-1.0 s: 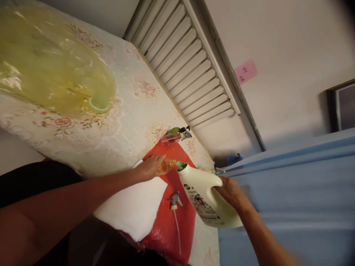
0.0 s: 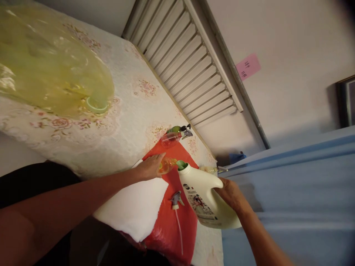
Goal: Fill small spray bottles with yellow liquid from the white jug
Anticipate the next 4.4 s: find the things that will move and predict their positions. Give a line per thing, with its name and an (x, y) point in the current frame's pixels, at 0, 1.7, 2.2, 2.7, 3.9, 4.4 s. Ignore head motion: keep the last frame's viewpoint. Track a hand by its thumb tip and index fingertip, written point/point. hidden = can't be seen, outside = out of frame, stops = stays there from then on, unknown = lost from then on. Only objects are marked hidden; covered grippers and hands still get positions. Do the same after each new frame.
white jug with green spout: (208, 198) (186, 157) (187, 160) stops
small yellow spray bottle: (165, 166) (164, 174) (172, 208) (177, 212) (178, 216) (178, 216)
gray trigger spray head with tube: (176, 199) (176, 199) (178, 197) (214, 206) (242, 229) (245, 229)
left hand: (162, 174)/(165, 154) (164, 184)/(165, 164) (170, 218)/(174, 195) (173, 226)/(179, 200) (174, 228)/(181, 203) (173, 229)/(181, 203)
right hand: (214, 185)/(213, 189) (193, 170)/(195, 165) (175, 204)/(176, 203) (214, 215)/(212, 210) (241, 238)/(240, 230) (245, 241)/(244, 233)

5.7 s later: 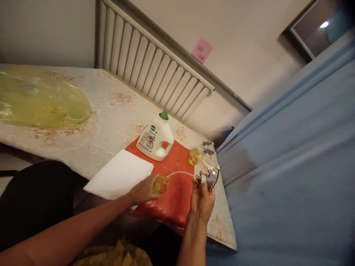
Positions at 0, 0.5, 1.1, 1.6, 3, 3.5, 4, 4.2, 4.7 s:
gray trigger spray head with tube: (211, 177) (204, 177) (179, 176) (173, 173) (171, 177) stops
left hand: (158, 196)/(161, 175) (158, 196)/(162, 175) (158, 196)/(161, 175) (160, 196)/(163, 175) (159, 196)/(162, 176) (159, 194)/(162, 175) (165, 184)/(166, 177) stops
right hand: (203, 180)/(207, 176) (197, 180)/(201, 176) (175, 182)/(176, 177) (169, 180)/(170, 176) (166, 181)/(168, 178) (167, 179)/(170, 181) (166, 178)/(170, 181) (166, 178)/(170, 181) (166, 180)/(166, 179)

